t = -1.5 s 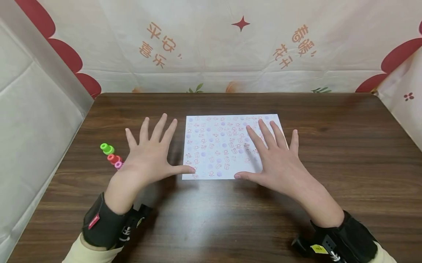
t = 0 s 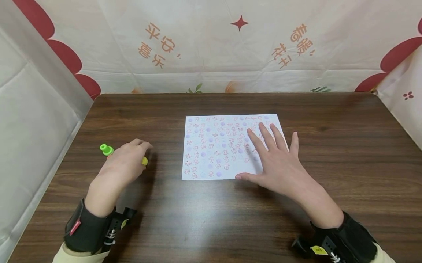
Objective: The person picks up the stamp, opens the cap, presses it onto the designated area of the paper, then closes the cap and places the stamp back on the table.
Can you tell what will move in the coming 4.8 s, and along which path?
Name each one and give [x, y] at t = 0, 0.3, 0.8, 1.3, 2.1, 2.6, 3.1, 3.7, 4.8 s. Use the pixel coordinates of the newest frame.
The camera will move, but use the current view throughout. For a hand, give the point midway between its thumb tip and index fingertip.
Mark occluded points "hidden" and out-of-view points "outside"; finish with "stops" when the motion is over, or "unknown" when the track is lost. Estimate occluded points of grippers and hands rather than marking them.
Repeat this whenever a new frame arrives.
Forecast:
yellow stamp: [144, 161] [144, 161] [145, 160] [155, 152] [193, 150] [211, 160] [212, 163] [207, 158] [226, 167]
yellow stamp cap: [146, 162] [146, 163] [148, 163] [160, 154] [200, 150] [218, 160] [220, 162] [241, 157] [253, 155]
left hand: [154, 156] [151, 157] [151, 159] [161, 152] [198, 150] [211, 161] [216, 163] [211, 158] [235, 167]

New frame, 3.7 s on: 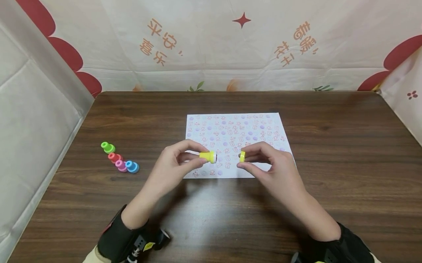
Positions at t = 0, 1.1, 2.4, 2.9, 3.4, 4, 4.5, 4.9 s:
yellow stamp: [208, 157] [228, 166] [233, 170] stops
yellow stamp cap: [243, 156] [255, 154] [256, 154] [257, 154] [257, 155] stops
left hand: [213, 157] [237, 166] stops
right hand: [248, 161] [260, 158] stops

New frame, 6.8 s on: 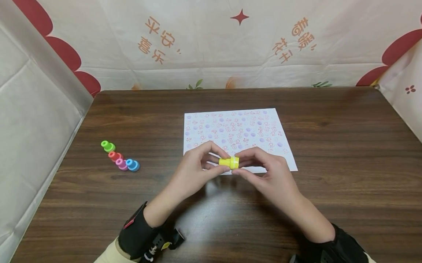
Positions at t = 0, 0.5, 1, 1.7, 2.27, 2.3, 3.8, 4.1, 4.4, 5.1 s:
yellow stamp: [228, 163] [227, 164] [226, 165] [213, 157] [186, 145] [185, 145] [215, 165] [219, 163] [235, 153] [294, 123]
yellow stamp cap: [237, 163] [236, 163] [236, 166] [222, 157] [195, 146] [193, 145] [225, 167] [228, 164] [245, 155] [300, 128]
left hand: [235, 164] [234, 164] [234, 166] [220, 155] [194, 145] [193, 145] [223, 166] [223, 163] [205, 153] [154, 134]
right hand: [241, 165] [241, 167] [240, 168] [243, 167] [255, 164] [255, 164] [227, 164] [232, 162] [246, 155] [301, 126]

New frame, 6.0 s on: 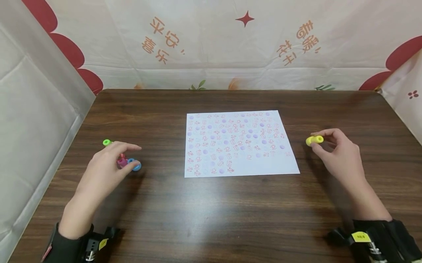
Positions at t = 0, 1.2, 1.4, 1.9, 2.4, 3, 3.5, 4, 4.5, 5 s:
yellow stamp cap: [309, 142] [306, 150] stops
blue stamp: [134, 164] [134, 167] [135, 168] [141, 165] [158, 161] [185, 155] [201, 158] [216, 165] [218, 167] [221, 168]
blue stamp cap: [137, 168] [137, 170] [139, 171] [146, 167] [165, 162] [193, 155] [209, 158] [224, 165] [226, 167] [229, 167]
left hand: [147, 156] [143, 166] [143, 167] [147, 164] [162, 161] [187, 156] [202, 158] [218, 166] [223, 169] [225, 170]
right hand: [322, 138] [319, 144] [320, 142] [321, 139] [310, 137] [287, 138] [255, 149] [230, 165] [230, 168] [235, 169]

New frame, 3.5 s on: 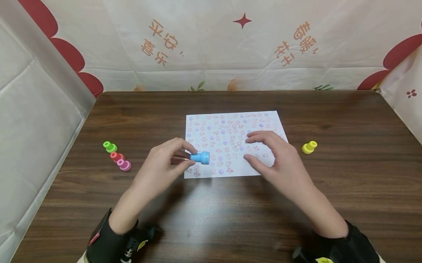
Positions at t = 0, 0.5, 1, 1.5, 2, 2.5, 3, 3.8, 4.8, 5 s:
blue stamp: [199, 158] [214, 165] [216, 167] [219, 168] [213, 166] [195, 159] [208, 157] [230, 156] [237, 158] [237, 159]
blue stamp cap: [207, 158] [222, 165] [224, 167] [228, 167] [236, 163] [262, 157] stops
left hand: [201, 159] [217, 166] [222, 169] [224, 170] [218, 167] [201, 160] [213, 158] [239, 156] [245, 157] [245, 158]
right hand: [253, 150] [229, 165] [229, 169] [233, 169] [246, 166] [269, 162] stops

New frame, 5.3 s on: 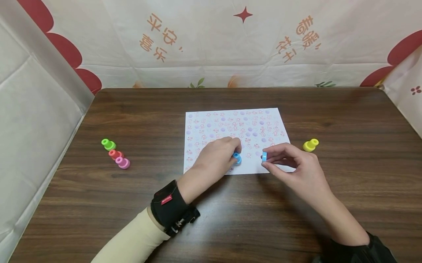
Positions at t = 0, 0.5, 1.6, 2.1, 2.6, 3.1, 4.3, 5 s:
blue stamp: [237, 159] [240, 159] hidden hidden [241, 162] [241, 161] [230, 148] [231, 163]
blue stamp cap: [264, 156] [264, 157] [268, 155] [267, 154] [267, 148] [267, 147] [263, 150] [249, 163]
left hand: [245, 156] [246, 156] [248, 153] [248, 152] [249, 151] [250, 151] [237, 149] [236, 165]
right hand: [271, 161] [271, 161] [275, 159] [274, 159] [273, 153] [274, 151] [269, 154] [255, 167]

